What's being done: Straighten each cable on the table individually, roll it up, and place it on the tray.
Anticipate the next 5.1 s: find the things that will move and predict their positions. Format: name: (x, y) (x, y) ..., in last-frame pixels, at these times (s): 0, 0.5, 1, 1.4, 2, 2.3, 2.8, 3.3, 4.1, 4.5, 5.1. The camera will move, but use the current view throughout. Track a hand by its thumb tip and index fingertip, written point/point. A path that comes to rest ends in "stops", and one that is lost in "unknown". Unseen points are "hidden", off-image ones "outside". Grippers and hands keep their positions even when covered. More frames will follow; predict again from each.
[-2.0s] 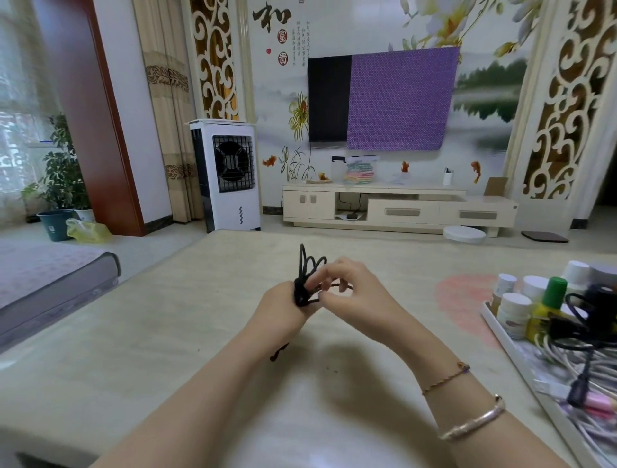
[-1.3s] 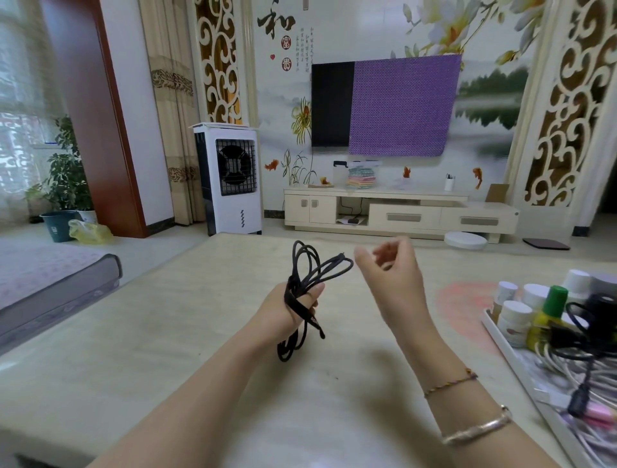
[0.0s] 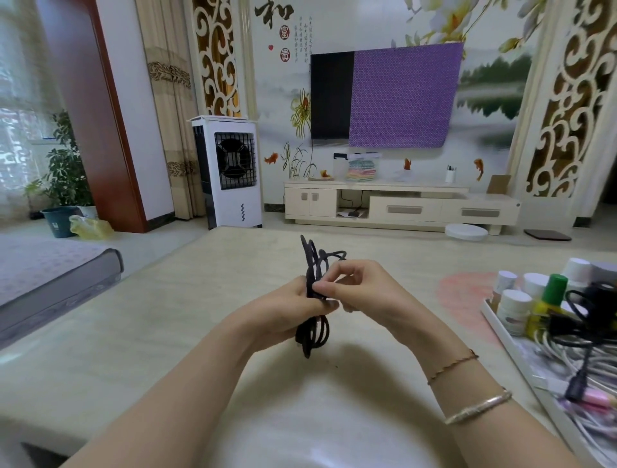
coiled black cable: (312, 288) (308, 270) (317, 272) (344, 311) (332, 324) (326, 307) (336, 311) (338, 296) (581, 316) (581, 334) outside
white tray with bottles, cables and cloths: (571, 367) (571, 367) (571, 367) (571, 367) (571, 367) (571, 367) (571, 367) (571, 367) (571, 367) (571, 367) outside
left hand: (341, 304)/(352, 293) (342, 275)/(333, 282) (341, 262)/(322, 288) (369, 336)/(351, 356) (346, 341)/(328, 346) (347, 322)/(333, 334) (350, 299)/(339, 328) (351, 312)/(343, 328) outside outside outside
right hand: (312, 283)/(321, 292) (333, 279)/(334, 284) (335, 289)/(336, 292) (364, 298)/(345, 297) (331, 320)/(317, 302) (327, 297)/(313, 277) (348, 294)/(334, 306) (338, 257)/(352, 273) outside outside outside

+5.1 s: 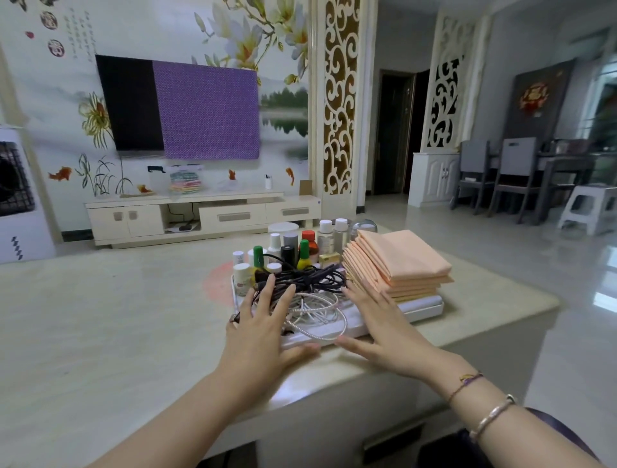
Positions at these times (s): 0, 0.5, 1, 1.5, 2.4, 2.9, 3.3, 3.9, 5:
white tray with bottles, cables and cloths: (335, 294) (336, 296) (337, 269) (347, 245) (357, 229) (360, 226) stops
left hand: (322, 345)/(291, 280) (318, 343)/(293, 279) (324, 303)/(303, 256) (337, 271)/(320, 236) (353, 249)/(336, 222) (357, 245)/(340, 219) (355, 244)/(340, 218) (355, 243)/(340, 217) (360, 239)/(343, 212)
right hand: (337, 339)/(341, 283) (341, 317)/(333, 286) (340, 285)/(336, 265) (350, 258)/(345, 245) (361, 239)/(355, 230) (365, 235)/(358, 227) (365, 233)/(358, 225) (365, 233)/(358, 225) (374, 229)/(365, 220)

